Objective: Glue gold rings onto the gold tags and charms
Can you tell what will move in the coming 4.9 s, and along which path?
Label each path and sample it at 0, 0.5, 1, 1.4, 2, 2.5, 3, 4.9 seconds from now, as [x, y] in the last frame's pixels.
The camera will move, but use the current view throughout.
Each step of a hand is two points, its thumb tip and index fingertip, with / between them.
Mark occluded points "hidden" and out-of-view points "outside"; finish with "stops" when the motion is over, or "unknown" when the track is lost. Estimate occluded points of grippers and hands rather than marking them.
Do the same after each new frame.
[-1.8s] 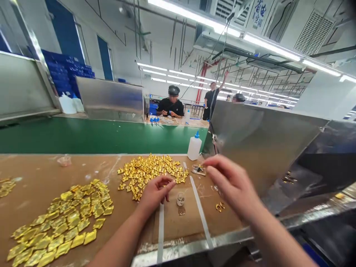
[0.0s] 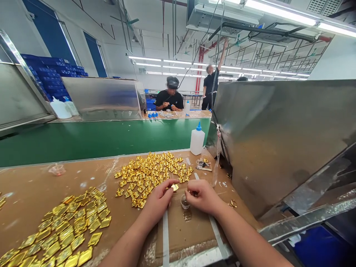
thin glue applicator stick: [186, 196] [187, 195] [183, 186] [181, 185] [182, 188] [185, 196] [183, 185] hidden
left hand: [173, 188]/[179, 183] [179, 192]/[178, 184] [181, 194]/[181, 186] stops
right hand: [188, 194]/[197, 197] [189, 193]/[198, 196] [188, 178]/[196, 187] [185, 179]/[194, 188] [185, 181]/[194, 189] [186, 194]/[195, 197] [186, 179]/[195, 188] unknown

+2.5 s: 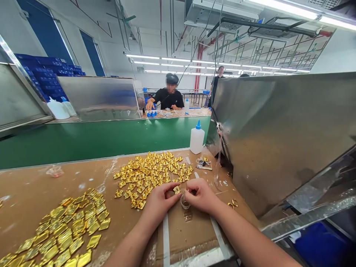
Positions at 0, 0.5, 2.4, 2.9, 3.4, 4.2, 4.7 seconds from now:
gold diamond-shaped tag: [177, 190] [178, 191] hidden hidden [173, 183] [174, 170] [176, 172]
thin glue applicator stick: [185, 196] [183, 185] hidden hidden hidden [190, 197] [190, 197]
right hand: [186, 194]/[196, 197] [186, 179]/[195, 187] unknown

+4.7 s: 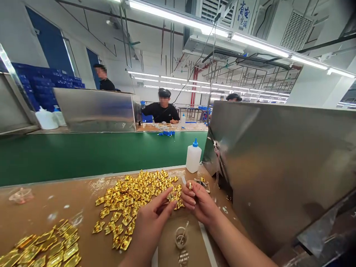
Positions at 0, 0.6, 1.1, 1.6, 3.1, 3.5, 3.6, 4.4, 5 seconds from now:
small gold ring piece: [190, 185] [191, 188] [192, 187] [189, 181] hidden [186, 181] [186, 180] [182, 188] [176, 195]
right hand: [192, 184]/[192, 193] [192, 187]/[193, 195] [192, 185]/[193, 192] [192, 180]/[189, 188] [185, 184]/[184, 190] [186, 184]/[186, 188] [185, 186]/[185, 190] [184, 188]/[180, 195] [174, 193]/[179, 205]

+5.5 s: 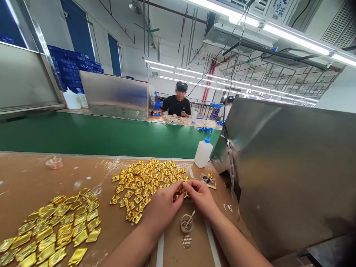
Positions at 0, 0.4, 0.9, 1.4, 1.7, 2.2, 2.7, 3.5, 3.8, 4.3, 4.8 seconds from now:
small gold ring piece: [184, 185] [183, 185] [181, 185] [184, 185] [181, 190] [183, 191] [186, 194] [186, 191] [186, 194] stops
left hand: [181, 193]/[187, 184] [180, 193]/[187, 185] [182, 190]/[186, 186] [184, 187]/[181, 184] [183, 192]/[181, 188] [185, 192]/[185, 187] [186, 195]/[185, 189] [187, 190]/[180, 180] [190, 196]/[183, 183] [183, 198]/[183, 188] [183, 199]/[181, 187]
right hand: [183, 184]/[185, 194] [182, 185]/[185, 194] [181, 185]/[184, 191] [190, 187]/[185, 181] [189, 201]/[184, 186] [185, 204]/[182, 186] [185, 206]/[181, 187] [187, 196]/[183, 190] [188, 202]/[182, 194] [188, 199]/[181, 190] [189, 199]/[180, 194]

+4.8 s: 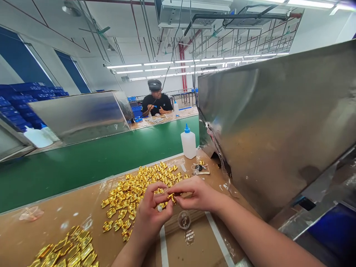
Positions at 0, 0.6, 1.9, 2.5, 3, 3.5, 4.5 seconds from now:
gold diamond-shaped tag: [171, 197] [168, 196] [171, 192] [162, 195] outside hidden hidden
left hand: [171, 201]/[166, 189] [171, 196]/[161, 181] [170, 197]/[163, 189] [164, 195]/[165, 193] outside outside/[126, 258] outside/[121, 247]
right hand: [178, 198]/[166, 197] [173, 201]/[165, 193] [172, 192]/[171, 191] [179, 182]/[176, 186] [197, 197]/[198, 208] [195, 201]/[199, 211] [189, 209]/[200, 220]

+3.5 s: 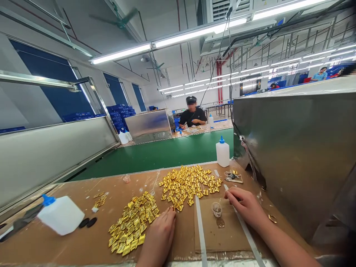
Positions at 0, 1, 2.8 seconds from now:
left hand: [170, 222]/[176, 216] [164, 217]/[173, 210] unknown
right hand: [226, 193]/[229, 204] [221, 198]/[230, 211] [246, 185]/[244, 186]

